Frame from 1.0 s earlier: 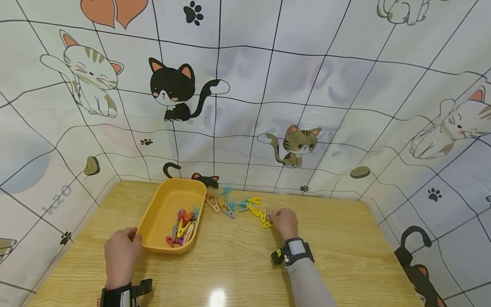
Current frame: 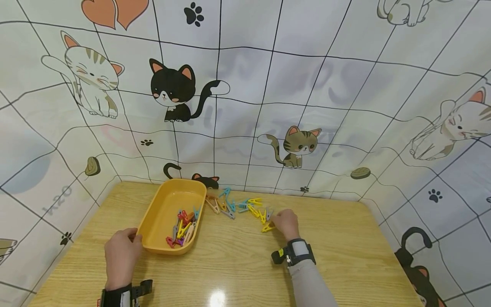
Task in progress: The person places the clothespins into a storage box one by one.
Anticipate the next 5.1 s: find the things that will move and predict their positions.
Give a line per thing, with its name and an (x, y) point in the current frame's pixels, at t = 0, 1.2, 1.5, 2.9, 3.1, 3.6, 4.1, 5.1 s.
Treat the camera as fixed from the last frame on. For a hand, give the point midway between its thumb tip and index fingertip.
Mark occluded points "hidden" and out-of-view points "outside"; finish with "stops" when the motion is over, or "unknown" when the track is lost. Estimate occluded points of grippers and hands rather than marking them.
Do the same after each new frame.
yellow clothespin: (267, 228) (228, 216) (210, 220) (178, 243) stops
right hand: (275, 222) (235, 207) (217, 211) (198, 223) (207, 220) (226, 211) (240, 209) (253, 208)

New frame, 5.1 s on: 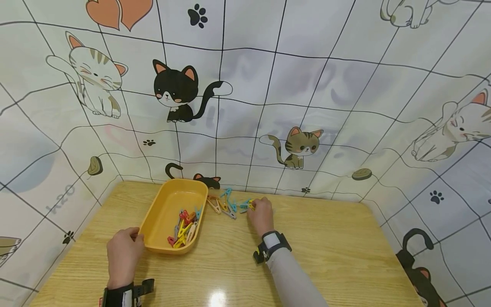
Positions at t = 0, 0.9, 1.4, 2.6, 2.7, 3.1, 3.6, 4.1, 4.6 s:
yellow clothespin: (252, 206) (252, 204) (244, 210) (205, 208) (203, 210) (197, 216) (198, 211) stops
right hand: (254, 208) (252, 209) (247, 208) (216, 206) (212, 206) (209, 212) (218, 209) (227, 208) (237, 203)

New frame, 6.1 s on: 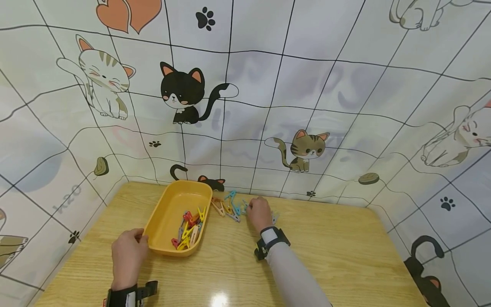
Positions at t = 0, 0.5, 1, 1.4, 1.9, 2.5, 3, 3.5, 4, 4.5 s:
light blue clothespin: (246, 209) (242, 209) (228, 214) (213, 218) (196, 225) (181, 231) (165, 237) stops
right hand: (252, 209) (247, 208) (235, 208) (221, 212) (204, 219) (195, 226) (210, 223) (225, 214) (238, 208) (241, 205)

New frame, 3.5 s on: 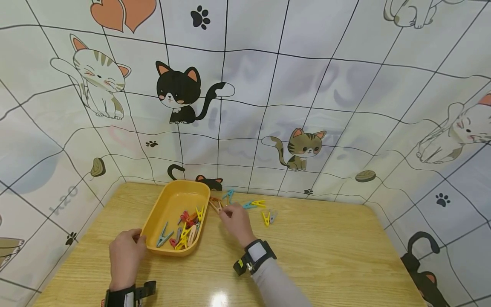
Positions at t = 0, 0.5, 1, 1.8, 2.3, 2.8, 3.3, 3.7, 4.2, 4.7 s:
blue clothespin: (235, 209) (235, 209) (235, 209) (234, 208) (234, 208) (234, 208) (223, 206) (215, 207) (202, 212) (189, 224)
right hand: (223, 213) (236, 208) (239, 204) (243, 205) (243, 205) (241, 205) (232, 204) (223, 205) (211, 209) (199, 221)

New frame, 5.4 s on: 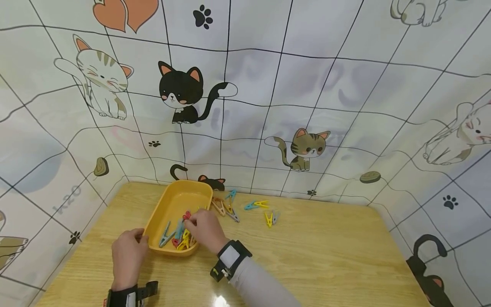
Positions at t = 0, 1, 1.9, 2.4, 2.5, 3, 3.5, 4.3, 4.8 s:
gray clothespin: (234, 217) hidden (234, 215) (232, 215) (233, 215) (232, 217) (221, 214) (192, 225) (177, 228)
right hand: (193, 227) (219, 213) (238, 212) (241, 214) (241, 214) (239, 215) (228, 213) (197, 223) (195, 226)

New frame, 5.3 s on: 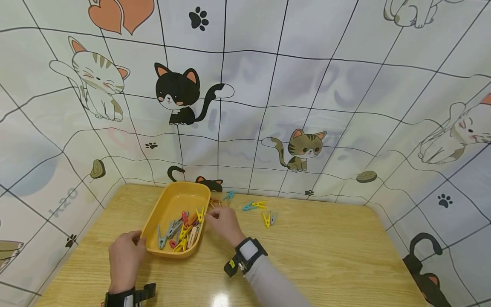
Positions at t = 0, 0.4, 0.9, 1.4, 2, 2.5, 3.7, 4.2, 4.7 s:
orange-yellow clothespin: (227, 209) (227, 209) (227, 209) (227, 209) (225, 208) (227, 208) (223, 211) (212, 210) (201, 215)
right hand: (208, 218) (220, 210) (231, 208) (236, 207) (235, 207) (235, 208) (233, 210) (222, 209) (212, 213)

